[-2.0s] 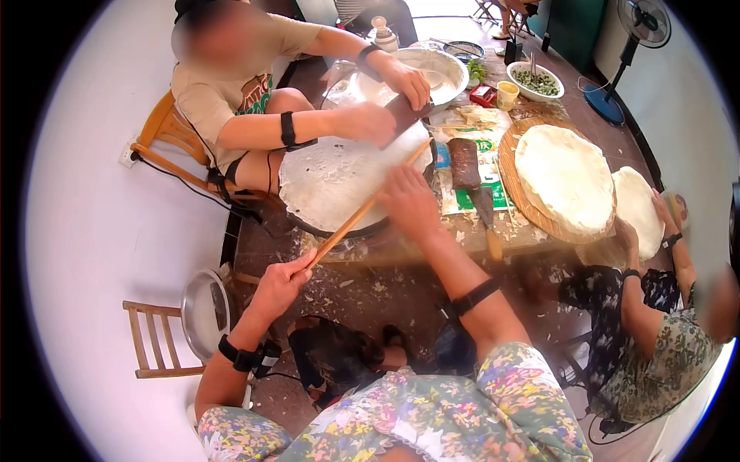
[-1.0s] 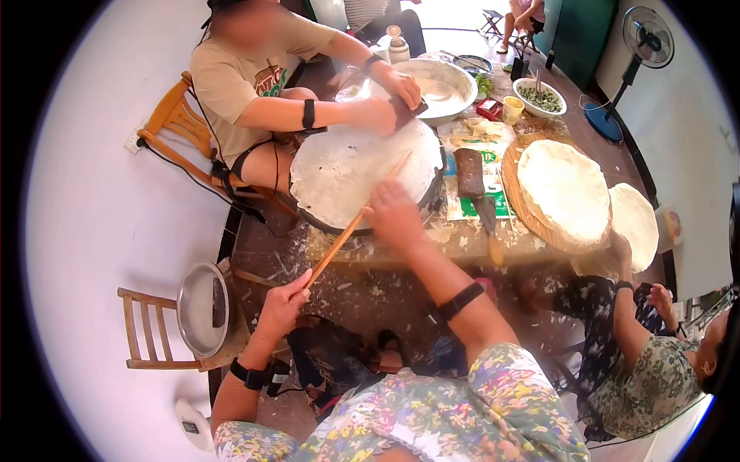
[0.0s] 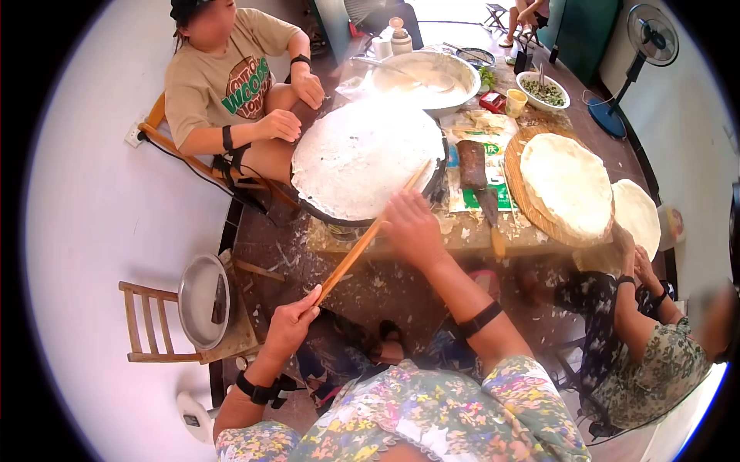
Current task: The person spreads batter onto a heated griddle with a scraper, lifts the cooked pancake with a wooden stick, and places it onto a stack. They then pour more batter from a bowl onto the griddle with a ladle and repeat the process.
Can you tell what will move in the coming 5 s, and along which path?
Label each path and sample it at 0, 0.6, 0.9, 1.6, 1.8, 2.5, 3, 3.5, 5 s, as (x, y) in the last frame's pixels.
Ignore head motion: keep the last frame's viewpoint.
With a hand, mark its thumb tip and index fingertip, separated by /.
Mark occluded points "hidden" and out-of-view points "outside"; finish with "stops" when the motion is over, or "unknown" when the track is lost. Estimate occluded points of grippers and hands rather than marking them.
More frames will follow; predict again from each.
long wooden stick: (368, 238) (398, 214) (398, 202) (372, 150) (384, 158) (397, 228) (370, 251) (340, 237) (386, 215)
left hand: (315, 312)/(316, 288) (334, 291)/(337, 268) (336, 274)/(339, 251) (319, 198)/(321, 186) (324, 206)/(329, 191) (340, 297)/(339, 273) (324, 333)/(320, 319) (314, 315)/(308, 305) (345, 283)/(346, 257)
right hand: (384, 222)/(392, 201) (412, 209)/(423, 187) (411, 196)/(423, 175) (383, 139)/(394, 131) (395, 150)/(406, 138) (411, 216)/(427, 192) (375, 247)/(390, 215) (348, 227)/(354, 195) (393, 206)/(404, 178)

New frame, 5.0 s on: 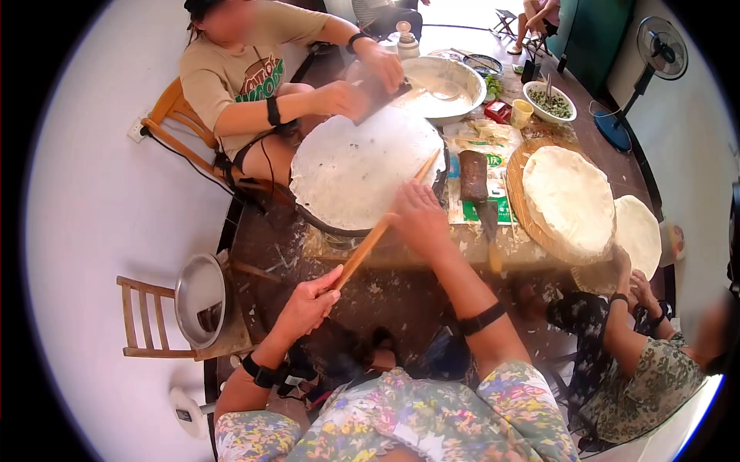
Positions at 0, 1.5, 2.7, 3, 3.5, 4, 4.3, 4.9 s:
long wooden stick: (382, 228) (349, 271) (340, 297) (329, 296) (298, 292) (356, 295) (337, 307) (351, 197)
left hand: (337, 296)/(340, 269) (313, 359)/(312, 334) (306, 371)/(304, 345) (305, 377)/(299, 351) (291, 374)/(283, 349) (319, 373)/(318, 347) (313, 383)/(311, 358) (316, 260)/(319, 234)
right hand: (390, 219)/(402, 190) (349, 276)/(360, 237) (346, 292)/(351, 263) (332, 293)/(341, 262) (301, 284)/(303, 256) (362, 284)/(368, 260) (342, 294)/(351, 269) (350, 197)/(361, 167)

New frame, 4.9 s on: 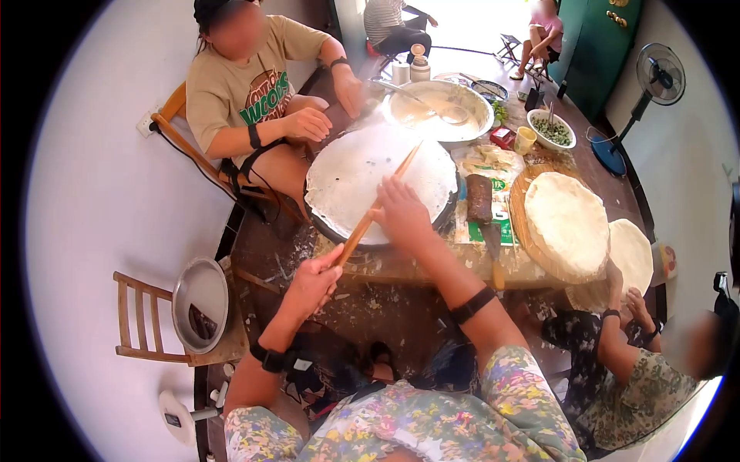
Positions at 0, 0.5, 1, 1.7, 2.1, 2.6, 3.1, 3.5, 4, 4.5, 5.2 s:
long wooden stick: (373, 213) (393, 208) (411, 251) (392, 264) (374, 211) (398, 225) (408, 261) (430, 240) (412, 284) (308, 320) (291, 320)
left hand: (339, 271)/(341, 246) (370, 240)/(371, 222) (372, 308)/(377, 281) (345, 327)/(349, 299) (358, 258)/(356, 237) (361, 277)/(365, 255) (361, 327)/(363, 299) (391, 291)/(396, 264) (384, 354)/(381, 326) (296, 393)/(290, 367) (283, 403)/(276, 379)
right hand: (371, 213)/(382, 185) (399, 196)/(410, 177) (409, 249)/(425, 224) (386, 259)/(403, 236) (375, 199)/(384, 176) (396, 223)/(408, 202) (405, 259)/(418, 232) (426, 239)/(439, 215) (409, 281)/(421, 251) (310, 326)/(309, 290) (390, 211)/(386, 208)

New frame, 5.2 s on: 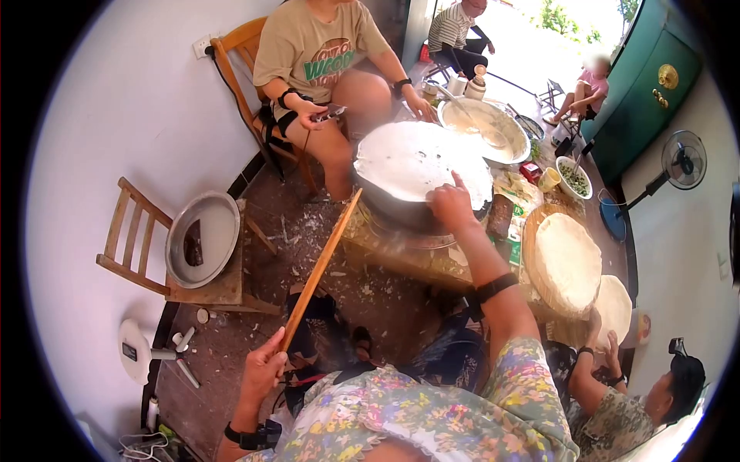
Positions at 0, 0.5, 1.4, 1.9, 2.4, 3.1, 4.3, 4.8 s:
long wooden stick: (318, 271) (355, 248) (420, 176) (441, 191) (462, 209) (569, 241) (448, 266) (427, 271)
thin round pancake: (422, 164) (436, 118) (439, 146) (460, 156) (513, 172) (583, 258) (575, 265) (575, 265)
left hand: (285, 356)/(282, 329) (312, 327)/(314, 302) (401, 207)/(398, 192) (424, 212)/(418, 199) (454, 226)/(449, 207) (541, 257)/(548, 240) (387, 346)/(386, 315) (365, 351)/(360, 323)
right hand: (435, 200)/(432, 196) (480, 136)/(480, 138) (460, 174)/(459, 168) (469, 189)/(470, 178) (494, 197)/(503, 179) (575, 280)/(570, 280) (555, 294)/(548, 291) (488, 350)/(484, 353)

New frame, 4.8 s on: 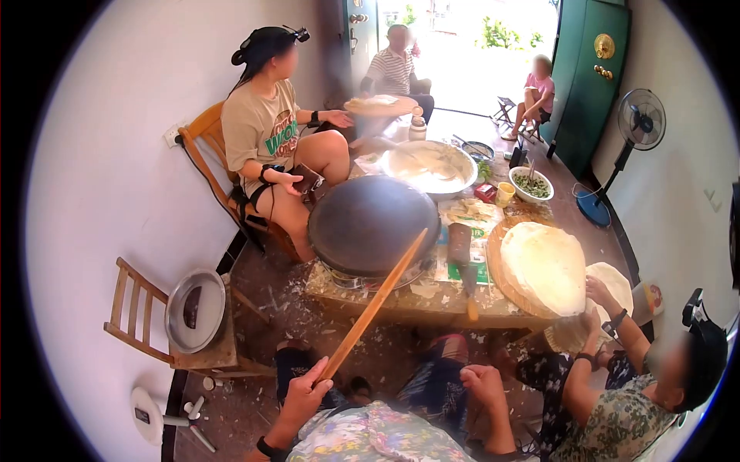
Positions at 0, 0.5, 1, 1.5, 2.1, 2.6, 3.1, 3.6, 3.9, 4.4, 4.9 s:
long wooden stick: (373, 307) (354, 308) (365, 310) (356, 308) (340, 293) (319, 242) (335, 187) (363, 253) (364, 296) (342, 307) (332, 308)
left hand: (330, 384)/(323, 361) (319, 385)/(312, 363) (325, 386)/(319, 362) (322, 384)/(315, 362) (312, 370)/(306, 346) (295, 307)/(293, 285) (314, 216)/(318, 211) (304, 326)/(315, 303) (310, 381)/(316, 359) (305, 394)/(310, 371) (297, 393)/(302, 372)
right hand: (464, 371)/(462, 375) (412, 384)/(420, 380) (411, 386)/(416, 384) (408, 391)/(411, 384) (406, 393)/(413, 387) (409, 393)/(416, 389) (410, 397)/(418, 392) (405, 396)/(412, 392) (401, 400)/(407, 395) (396, 405)/(402, 400) (393, 407)/(402, 402)

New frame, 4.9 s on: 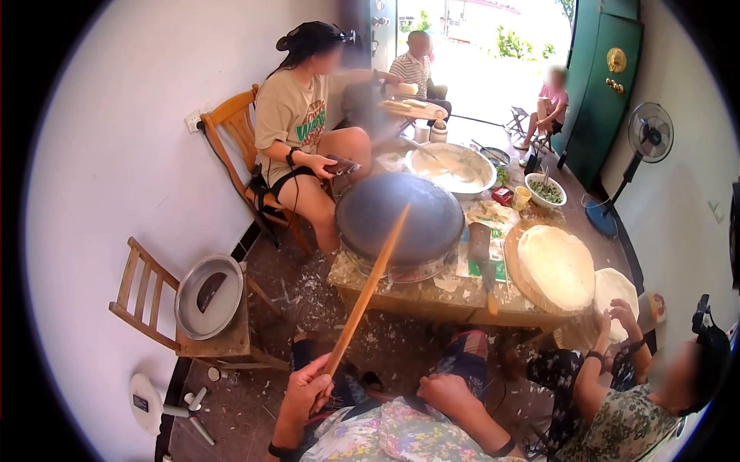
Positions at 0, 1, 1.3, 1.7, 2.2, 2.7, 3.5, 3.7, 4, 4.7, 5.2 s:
long wooden stick: (369, 290) (359, 318) (362, 315) (360, 315) (359, 316) (354, 322) (388, 243) (400, 212) (424, 235) (437, 229) (419, 210)
left hand: (328, 377)/(333, 356) (320, 398)/(323, 376) (322, 397)/(323, 375) (321, 398)/(322, 377) (321, 401)/(319, 378) (318, 411)/(314, 386) (347, 292)/(351, 270) (365, 247)/(370, 229) (368, 265)/(377, 245) (378, 256)/(398, 238) (378, 242)/(387, 225)
right hand: (419, 395)/(428, 390) (411, 394)/(413, 384) (412, 396)/(416, 388) (414, 396)/(420, 390) (413, 401)/(416, 392) (404, 401)/(407, 395) (418, 395)/(424, 389) (428, 391)/(433, 386) (430, 386)/(436, 380) (435, 388)/(439, 384) (439, 393)/(447, 387)

